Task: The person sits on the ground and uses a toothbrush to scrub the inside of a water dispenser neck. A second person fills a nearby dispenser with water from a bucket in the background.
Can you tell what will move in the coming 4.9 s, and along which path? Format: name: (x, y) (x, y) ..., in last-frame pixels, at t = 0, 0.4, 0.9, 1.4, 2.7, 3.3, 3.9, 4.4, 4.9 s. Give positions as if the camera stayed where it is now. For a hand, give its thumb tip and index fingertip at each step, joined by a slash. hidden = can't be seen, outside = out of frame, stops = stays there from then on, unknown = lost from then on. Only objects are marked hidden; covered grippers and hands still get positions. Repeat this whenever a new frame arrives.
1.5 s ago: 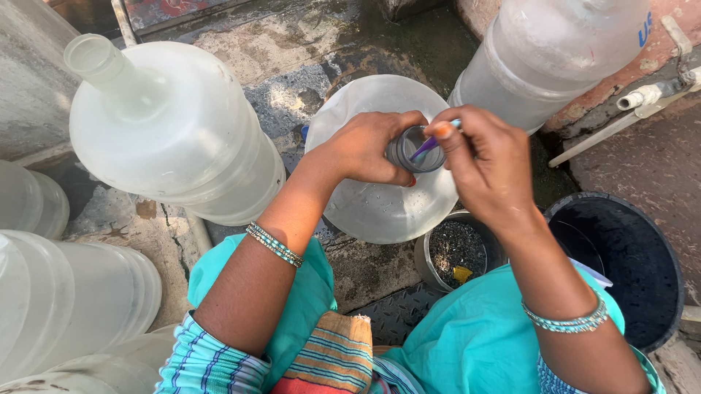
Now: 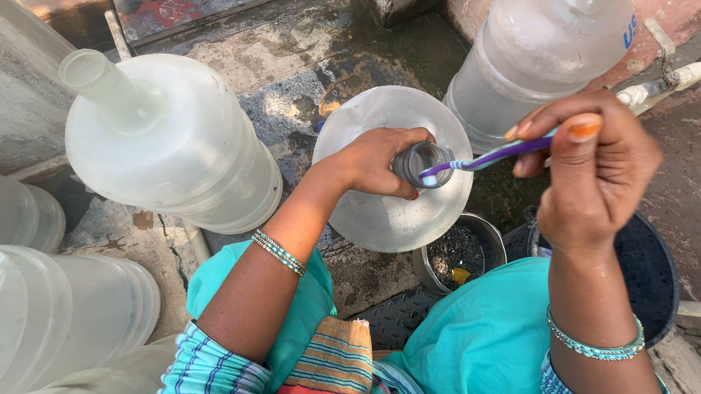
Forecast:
purple and teal toothbrush: (498, 154) (455, 147) (434, 151) (436, 158) (464, 131) (446, 156) (500, 136) (512, 140) (479, 136)
translucent water jug with grey neck: (393, 171) (391, 169) (388, 170) (391, 174) (381, 166) (388, 172) (381, 157) (387, 172) (383, 168)
left hand: (410, 200)/(431, 148) (407, 195)/(428, 143) (407, 195)/(428, 144) (412, 201)/(436, 147) (435, 188)/(436, 130) (421, 197)/(430, 139) (422, 166)/(421, 114) (431, 189)/(445, 142) (423, 188)/(438, 132)
right hand: (550, 116)/(515, 129) (493, 114)/(474, 130) (439, 125)/(439, 139) (440, 135)/(441, 149) (497, 108)/(482, 114) (450, 142)/(450, 144) (540, 110)/(530, 118) (543, 104)/(543, 105) (501, 107)/(497, 112)

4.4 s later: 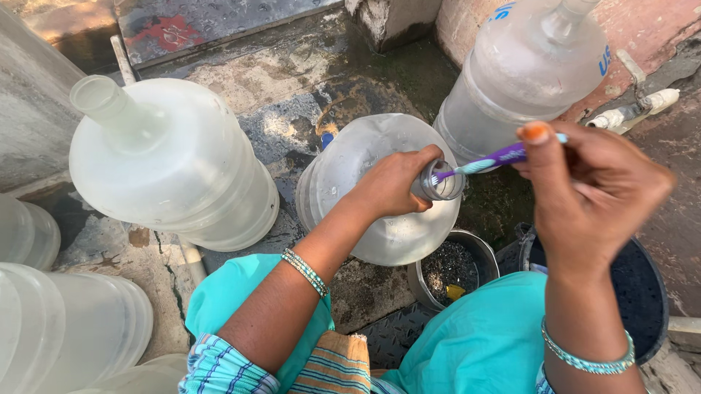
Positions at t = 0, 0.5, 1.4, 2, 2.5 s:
purple and teal toothbrush: (498, 159) (468, 155) (428, 170) (432, 177) (452, 182)
left hand: (425, 206)/(438, 161) (417, 205)/(431, 151) (408, 211)/(426, 157) stops
right hand: (525, 125)/(527, 126) (487, 128)/(484, 133) (437, 152)/(436, 157) (445, 154)/(443, 166) (488, 162)/(483, 179)

